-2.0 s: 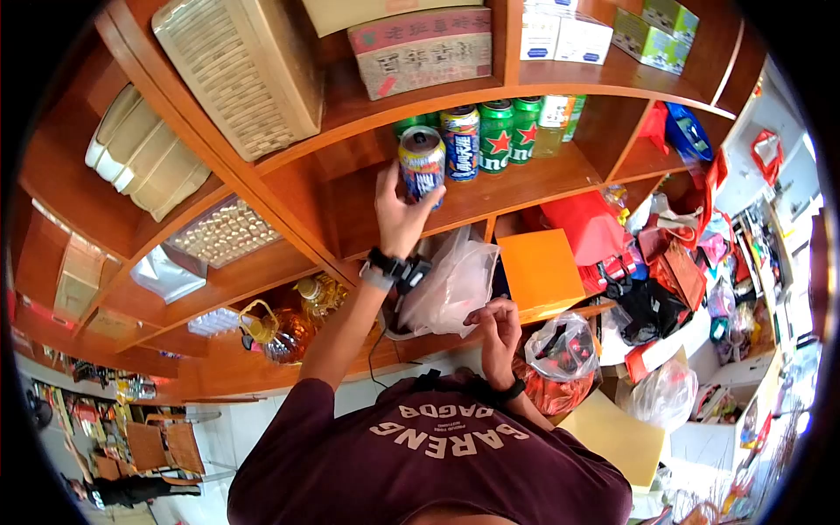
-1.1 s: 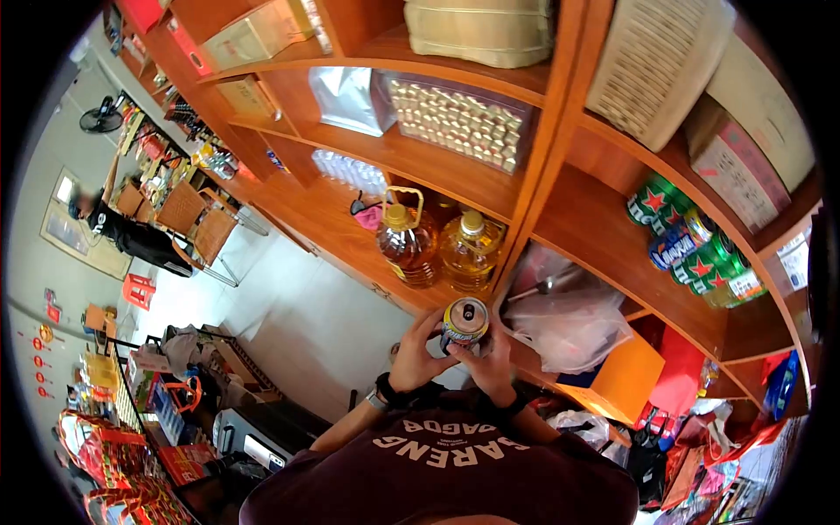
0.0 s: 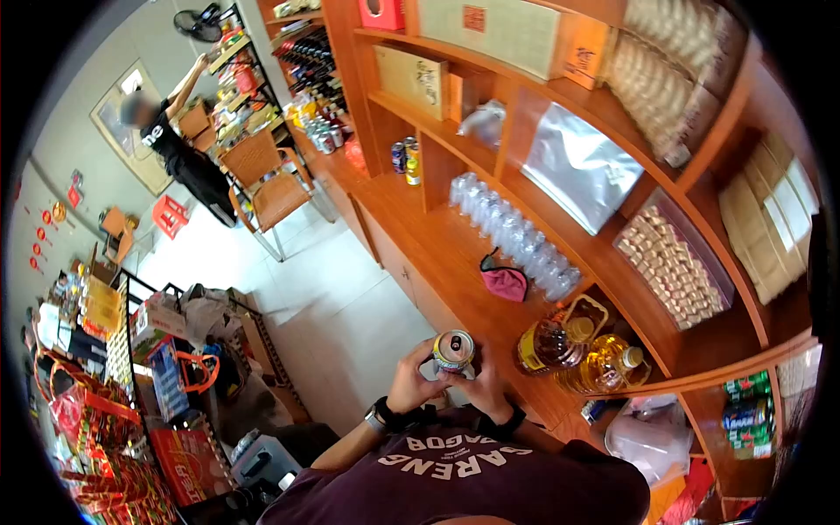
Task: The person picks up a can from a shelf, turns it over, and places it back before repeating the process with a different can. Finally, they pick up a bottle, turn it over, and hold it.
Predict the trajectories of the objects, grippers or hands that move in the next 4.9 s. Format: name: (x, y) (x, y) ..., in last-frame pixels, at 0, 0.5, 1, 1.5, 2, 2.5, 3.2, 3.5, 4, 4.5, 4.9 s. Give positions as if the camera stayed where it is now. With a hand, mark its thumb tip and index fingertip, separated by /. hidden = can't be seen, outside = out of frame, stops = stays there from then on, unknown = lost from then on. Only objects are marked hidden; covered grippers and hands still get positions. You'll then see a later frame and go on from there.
blue and yellow drink can: (451, 354) (414, 333) (368, 279) (339, 252) (334, 222) (321, 228) (290, 189) (275, 189) (256, 196) (257, 185) (273, 152)
left hand: (455, 371)/(448, 342) (420, 352)/(409, 323) (376, 294)/(365, 273) (349, 265)/(338, 251) (340, 232)/(327, 216) (327, 234)/(313, 223) (293, 199)/(288, 187) (277, 199)/(275, 190) (257, 204)/(257, 196) (261, 194)/(262, 188) (277, 162)/(277, 155)
right hand: (442, 372)/(461, 336) (408, 351)/(422, 314) (363, 291)/(371, 261) (335, 261)/(340, 238) (330, 232)/(338, 215) (318, 239)/(322, 223) (283, 196)/(294, 182) (268, 196)/(279, 182) (252, 204)/(261, 189) (253, 186)/(263, 176) (269, 153)/(280, 144)

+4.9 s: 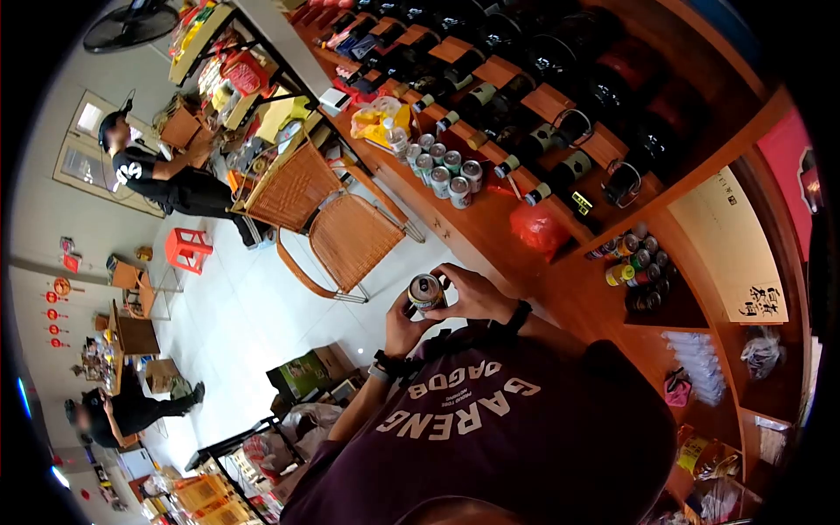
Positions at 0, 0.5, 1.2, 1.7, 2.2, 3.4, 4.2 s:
blue and yellow drink can: (425, 293) (471, 240) (485, 189) (493, 179) (491, 184) (491, 184) hidden
left hand: (440, 313)/(425, 283) (469, 255)/(468, 226) (485, 211)/(482, 185) (487, 200)/(497, 184) (464, 210)/(464, 197) (563, 395)/(565, 396) (581, 466)/(580, 472)
right hand: (431, 312)/(435, 274) (464, 250)/(479, 225) (471, 187)/(493, 174) (487, 180)/(490, 178) (479, 202)/(490, 195) (582, 390)/(581, 376) (595, 471)/(597, 468)

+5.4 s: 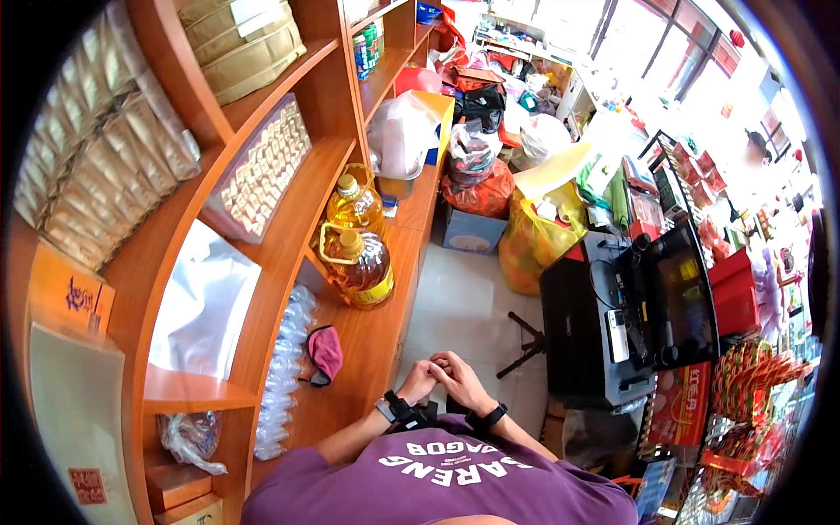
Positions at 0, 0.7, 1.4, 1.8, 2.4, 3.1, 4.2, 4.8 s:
blue and yellow drink can: (360, 56) (360, 56) (360, 56) (360, 56) (360, 56) (360, 56) (354, 57) (432, 72)
left hand: (444, 368)/(452, 364) (480, 282)/(488, 275) (492, 249)/(495, 242) (474, 204)/(476, 199) (437, 164)/(438, 156) (439, 100)/(436, 98) (366, 56)/(339, 54) (442, 75)/(421, 63)
right hand: (433, 365)/(435, 356) (477, 269)/(476, 264) (488, 232)/(484, 234) (468, 188)/(464, 190) (428, 149)/(424, 150) (445, 97)/(418, 96) (422, 78)/(434, 78) (443, 77)/(416, 72)

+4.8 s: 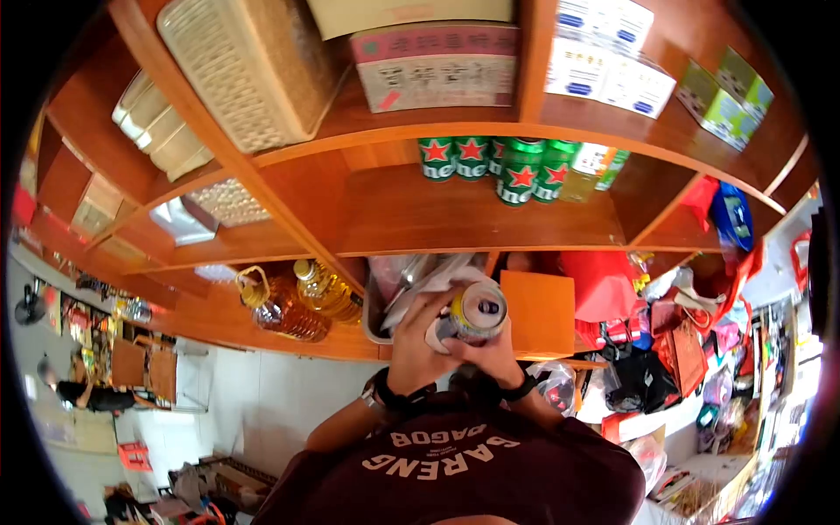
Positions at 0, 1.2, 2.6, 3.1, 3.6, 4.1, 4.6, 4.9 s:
blue and yellow drink can: (471, 315) (292, 389) (184, 405) (151, 385) (139, 389) (121, 394) (117, 389) (108, 374)
left hand: (468, 337)/(460, 287) (313, 407)/(293, 367) (207, 408)/(197, 401) (171, 387)/(164, 387) (156, 390)/(151, 391) (136, 397)/(133, 393) (133, 392)/(130, 388) (124, 378)/(122, 376)
right hand: (446, 343)/(463, 285) (282, 409)/(277, 367) (181, 420)/(173, 401) (148, 395)/(144, 384) (139, 400)/(135, 389) (122, 404)/(119, 392) (118, 398)/(116, 386) (108, 381)/(108, 374)

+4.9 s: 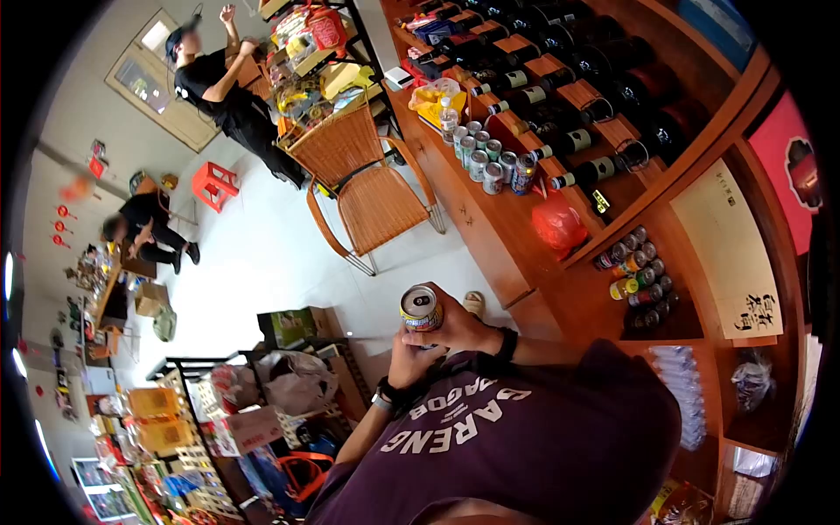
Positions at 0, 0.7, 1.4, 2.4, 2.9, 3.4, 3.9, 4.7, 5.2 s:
blue and yellow drink can: (420, 311) (482, 211) (533, 191) stops
left hand: (447, 344)/(431, 314) (483, 233)/(487, 220) (517, 204)/(523, 191) (514, 176)/(526, 157) (496, 184)/(500, 156) (479, 203)/(487, 179) (473, 240)/(489, 232) (546, 388)/(545, 391) (544, 463)/(548, 461)
right hand: (409, 336)/(409, 297) (477, 213)/(487, 188) (513, 182)/(538, 177) (528, 184)/(534, 189) (525, 181)/(550, 182) (481, 190)/(493, 186) (476, 222)/(493, 220) (559, 373)/(558, 374) (562, 455)/(559, 451)

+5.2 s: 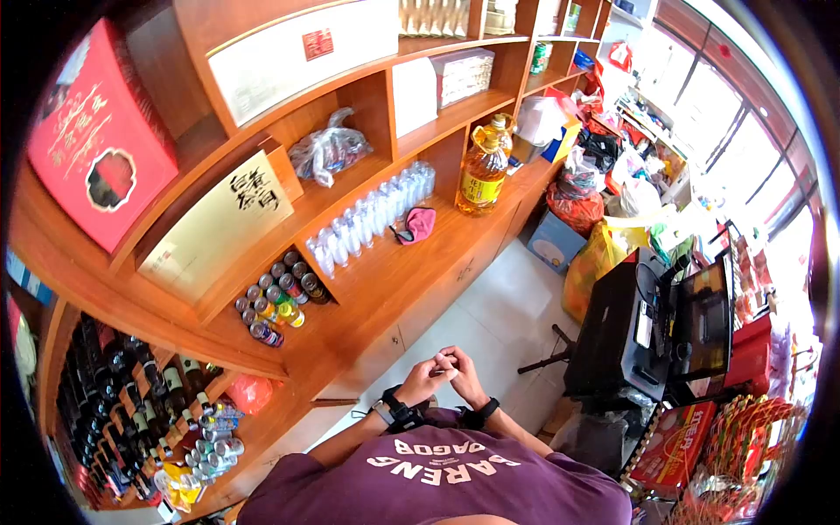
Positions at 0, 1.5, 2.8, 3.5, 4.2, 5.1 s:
left hand: (453, 368)/(454, 359) (521, 250)/(520, 252) (598, 209)/(591, 214) (590, 164)/(586, 170) (571, 130)/(566, 130) (564, 90)/(563, 90)
right hand: (440, 353)/(439, 355) (517, 244)/(515, 247) (592, 199)/(584, 200) (583, 159)/(575, 163) (564, 119)/(557, 123) (553, 75)/(553, 66)

